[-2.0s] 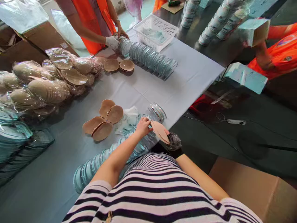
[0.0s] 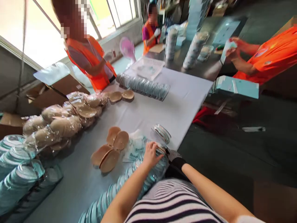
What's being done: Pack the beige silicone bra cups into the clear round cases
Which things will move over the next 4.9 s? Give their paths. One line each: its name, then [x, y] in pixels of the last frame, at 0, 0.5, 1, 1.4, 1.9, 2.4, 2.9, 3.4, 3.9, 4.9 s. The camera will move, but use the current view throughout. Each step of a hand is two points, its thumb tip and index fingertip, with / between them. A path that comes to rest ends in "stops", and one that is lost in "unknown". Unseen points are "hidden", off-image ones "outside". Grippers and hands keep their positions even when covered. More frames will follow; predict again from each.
beige silicone bra cup pair: [116, 151] [116, 151] [116, 151] [116, 151] [116, 151] [116, 151] [113, 148] [109, 151] [145, 184] [148, 187]
clear round case with teal rim: [158, 152] [157, 147] [154, 140] [155, 140] [156, 135] [158, 128] [158, 128] hidden hidden hidden
left hand: [161, 153]/[158, 144] [164, 155]/[158, 149] [145, 162]/[143, 148] [152, 162]/[149, 149] [158, 163]/[154, 146] [153, 156]/[150, 148] [117, 146]/[116, 143] [110, 149]/[111, 155] [141, 177]/[143, 180] [146, 174]/[147, 181]
right hand: [166, 151]/[162, 150] [163, 149]/[160, 152] [161, 148]/[162, 149] [153, 142]/[150, 136] [157, 139]/[150, 134] [137, 138]/[135, 133] [123, 133]/[123, 132] [119, 137]/[115, 130] [143, 172]/[144, 171] [144, 166]/[145, 166]

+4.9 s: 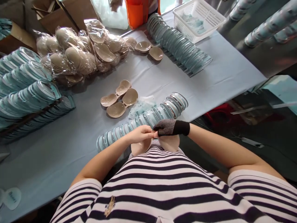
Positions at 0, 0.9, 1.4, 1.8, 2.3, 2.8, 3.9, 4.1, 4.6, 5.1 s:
beige silicone bra cup pair: [155, 143] [149, 140] [146, 130] [145, 124] [142, 126] [141, 126] [186, 110] [182, 121] [171, 125] [171, 125]
left hand: [157, 134]/[154, 139] [149, 121]/[150, 127] unknown
right hand: [154, 128]/[154, 128] [146, 131]/[141, 123] [150, 121]/[148, 119] [149, 108]/[150, 102] [151, 109]/[150, 107] [146, 113]/[145, 109] [186, 117]/[189, 109] [184, 126]/[186, 117] [171, 132]/[175, 122] [171, 131]/[174, 122]

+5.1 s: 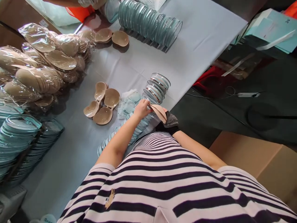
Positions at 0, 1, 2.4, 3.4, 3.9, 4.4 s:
beige silicone bra cup pair: [107, 107] [107, 107] [107, 107] [108, 109] [103, 112] [121, 139]
clear round case with teal rim: [148, 108] [150, 107] [153, 108] [154, 91] hidden hidden
left hand: [151, 110]/[150, 106] [150, 110]/[149, 98] [154, 111]/[153, 107] [111, 106]/[109, 105] [106, 104]/[109, 107] [117, 133]/[120, 136]
right hand: [161, 119]/[162, 108] [161, 118]/[162, 110] [155, 115]/[155, 109] [123, 96]/[121, 89] [111, 105]/[101, 102] [119, 129]/[120, 125]

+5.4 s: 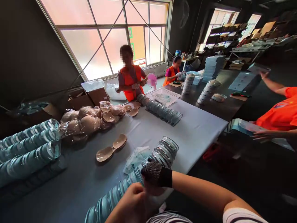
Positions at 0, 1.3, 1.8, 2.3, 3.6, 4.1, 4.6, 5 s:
beige silicone bra cup pair: [146, 197] [139, 213] outside [133, 204] [129, 169] [138, 184] [138, 185] [137, 179]
white printed sachet: hidden hidden hidden hidden [130, 177] [138, 181] [138, 180] [139, 184]
left hand: [148, 192]/[143, 199] [136, 215]/[140, 206] unknown

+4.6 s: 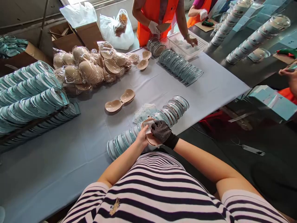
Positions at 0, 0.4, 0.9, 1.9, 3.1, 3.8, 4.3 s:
beige silicone bra cup pair: [153, 133] [153, 128] [155, 132] [159, 123] [163, 125] hidden hidden
white printed sachet: [150, 129] [151, 132] [155, 135] hidden hidden hidden hidden
left hand: [148, 123]/[152, 124] [142, 121]/[151, 123] [153, 127]/[154, 124] [159, 124]/[157, 121] [160, 126]/[164, 115] [163, 128]/[163, 124] [164, 129]/[163, 121]
right hand: [151, 129]/[151, 127] [154, 125]/[156, 126] [157, 126]/[157, 125] [163, 128]/[161, 124] [164, 128]/[168, 124] [166, 128]/[166, 128] [163, 133]/[163, 130]

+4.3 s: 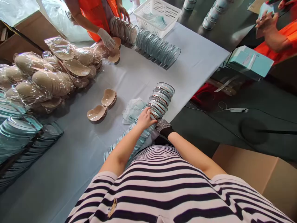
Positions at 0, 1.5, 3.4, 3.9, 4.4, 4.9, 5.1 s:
beige silicone bra cup pair: [103, 106] [111, 107] hidden hidden [144, 147] [148, 150] [150, 151]
left hand: [156, 121]/[152, 114] [111, 107]/[114, 108] unknown
right hand: [156, 125]/[156, 122] [137, 113]/[134, 103] unknown

